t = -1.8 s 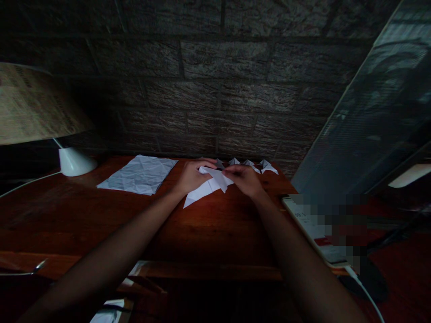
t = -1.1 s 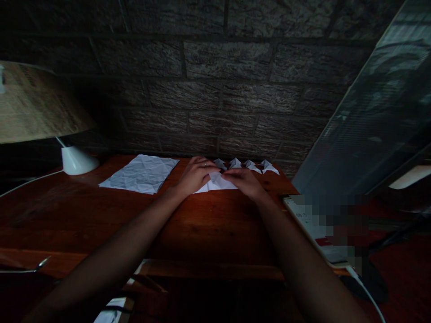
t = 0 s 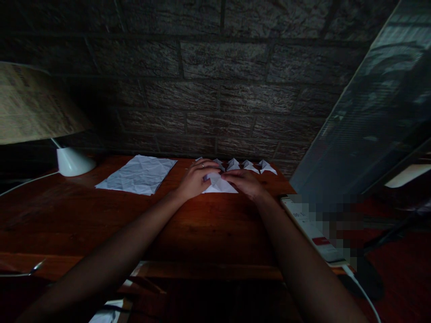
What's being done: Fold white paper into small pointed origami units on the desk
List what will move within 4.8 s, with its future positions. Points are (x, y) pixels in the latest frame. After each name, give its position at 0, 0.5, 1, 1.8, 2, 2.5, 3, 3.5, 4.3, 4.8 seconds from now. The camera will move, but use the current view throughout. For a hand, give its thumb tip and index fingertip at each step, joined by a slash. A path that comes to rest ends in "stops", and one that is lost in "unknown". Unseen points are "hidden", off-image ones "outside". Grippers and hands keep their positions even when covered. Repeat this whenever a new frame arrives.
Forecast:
folded white paper triangle: (216, 184) (216, 183) (213, 179) (206, 187) (205, 187) (209, 178) (212, 179) (227, 185) (218, 178) (217, 177)
left hand: (210, 176)/(222, 173) (207, 176)/(221, 173) (206, 174)/(211, 152) (212, 172)/(213, 168) (212, 171)/(214, 170) (209, 168)/(212, 158) (211, 170)/(212, 162) (216, 177)/(218, 174) (212, 168)/(207, 167) (214, 171)/(211, 163)
right hand: (221, 177)/(219, 178) (223, 179)/(220, 180) (223, 177)/(221, 177) (223, 184)/(219, 179) (223, 181)/(220, 177) (224, 174)/(225, 170) (227, 170)/(231, 163) (226, 170)/(226, 165) (224, 166)/(223, 167) (223, 169)/(226, 170)

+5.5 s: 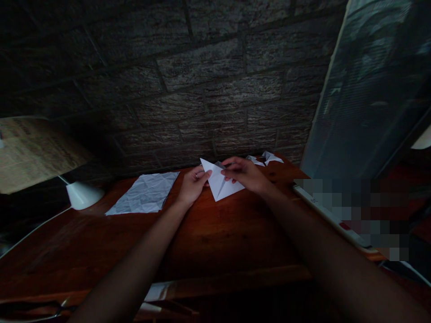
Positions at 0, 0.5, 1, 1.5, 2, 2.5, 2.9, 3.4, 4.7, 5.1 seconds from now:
folded white paper triangle: (220, 183) (221, 184) (226, 183) (226, 185) (226, 186) (228, 184) (226, 182) (225, 185) (232, 192) (233, 191)
left hand: (215, 171)/(213, 170) (217, 173)/(216, 173) (218, 179)/(217, 174) (217, 177)/(217, 175) (219, 179)/(219, 177) (221, 183)/(222, 178) (219, 180)/(221, 175) (219, 178)/(219, 178) (218, 181)/(225, 177) (218, 178)/(224, 177)
right hand: (221, 173)/(222, 166) (223, 173)/(221, 170) (223, 171)/(221, 165) (219, 181)/(216, 176) (221, 186)/(215, 179) (221, 186)/(219, 177) (220, 184)/(220, 170) (218, 184)/(216, 172) (221, 172)/(214, 170) (220, 171)/(219, 170)

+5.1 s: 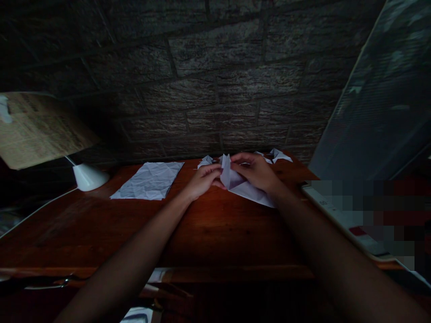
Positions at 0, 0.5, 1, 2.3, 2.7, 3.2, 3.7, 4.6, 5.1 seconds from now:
folded white paper triangle: (240, 186) (237, 190) (226, 192) (230, 192) (234, 189) (239, 188) (244, 190) (223, 179) (227, 180)
left hand: (225, 172)/(231, 171) (226, 164)/(230, 170) (225, 166)/(227, 162) (224, 164)/(229, 163) (223, 169)/(227, 163) (226, 171)/(229, 161) (227, 170)/(229, 162) (222, 165)/(223, 160) (232, 170)/(231, 158)
right hand: (228, 165)/(227, 163) (227, 164)/(228, 159) (226, 166)/(225, 165) (230, 162)/(226, 164) (231, 162)/(226, 166) (231, 161)/(226, 164) (230, 161)/(226, 163) (235, 158)/(235, 159) (231, 160)/(231, 159)

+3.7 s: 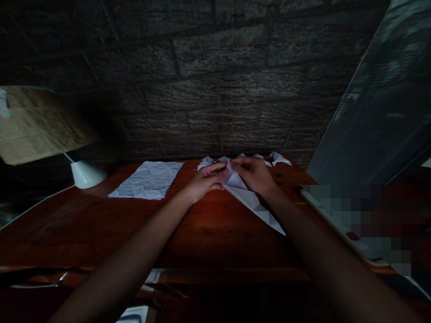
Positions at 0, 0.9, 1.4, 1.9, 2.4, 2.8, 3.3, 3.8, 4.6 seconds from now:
folded white paper triangle: (244, 192) (223, 180) (227, 182) (226, 182) (230, 181) (230, 181) (220, 171) (218, 171) (221, 175)
left hand: (228, 172)/(229, 164) (222, 167)/(223, 162) (233, 172)/(232, 160) (223, 161)/(225, 162) (222, 166)/(224, 163) (219, 160)/(223, 161) (224, 163)/(225, 164) (219, 159)/(223, 161) (220, 164)/(216, 155)
right hand: (230, 163)/(227, 164) (236, 160)/(236, 161) (232, 162)/(232, 161) (231, 164)/(228, 158) (231, 160)/(225, 156) (232, 158)/(229, 155) (237, 157)/(235, 153) (234, 159)/(233, 154) (232, 165)/(236, 154)

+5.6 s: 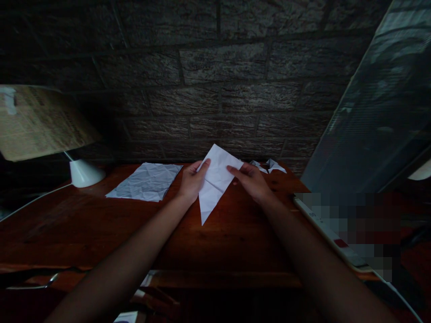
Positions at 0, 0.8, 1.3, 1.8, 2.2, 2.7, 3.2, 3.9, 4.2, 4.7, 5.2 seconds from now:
folded white paper triangle: (215, 177) (232, 172) (222, 171) (217, 177) (217, 174) (227, 172) (224, 173) (227, 178) (225, 177) (225, 173) (225, 179)
left hand: (211, 160)/(213, 163) (224, 172)/(221, 165) (213, 165)/(209, 160) (210, 161)/(210, 160) (215, 163)/(214, 164) (222, 171)/(220, 166) (218, 165)/(219, 172) (221, 170)/(223, 175) (220, 169)/(222, 173) (220, 169)/(221, 171) (220, 168)/(222, 170)
right hand: (226, 167)/(227, 170) (239, 158)/(240, 156) (253, 150)/(247, 159) (230, 167)/(235, 158) (226, 170)/(228, 169) (232, 161)/(236, 161) (227, 168)/(232, 165) (224, 169)/(224, 171) (226, 168)/(226, 172) (227, 165)/(226, 169) (227, 171)/(230, 159)

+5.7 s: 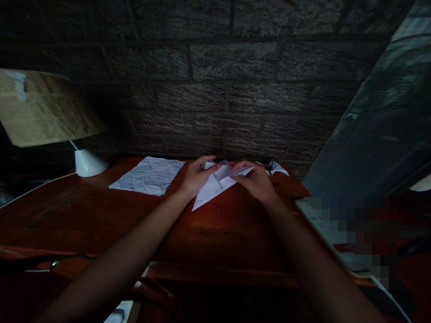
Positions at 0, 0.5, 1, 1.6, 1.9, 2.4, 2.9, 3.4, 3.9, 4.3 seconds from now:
folded white paper triangle: (217, 180) (220, 179) (225, 183) (226, 182) (225, 182) (224, 182) (223, 183) (223, 184) (224, 182) (218, 181)
left hand: (221, 165)/(217, 159) (224, 167)/(224, 165) (229, 169)/(231, 168) (228, 166)/(231, 168) (228, 165)/(231, 167) (227, 165)/(229, 167) (228, 165)/(227, 169) (227, 163)/(228, 167) (227, 164)/(229, 167) (221, 162)/(222, 165)
right hand: (229, 174)/(232, 172) (233, 165)/(233, 164) (233, 164)/(234, 163) (234, 164)/(235, 163) (235, 164)/(234, 162) (232, 165)/(231, 162) (230, 165)/(230, 162) (230, 164)/(231, 163) (231, 164)/(231, 163) (223, 170)/(225, 162)

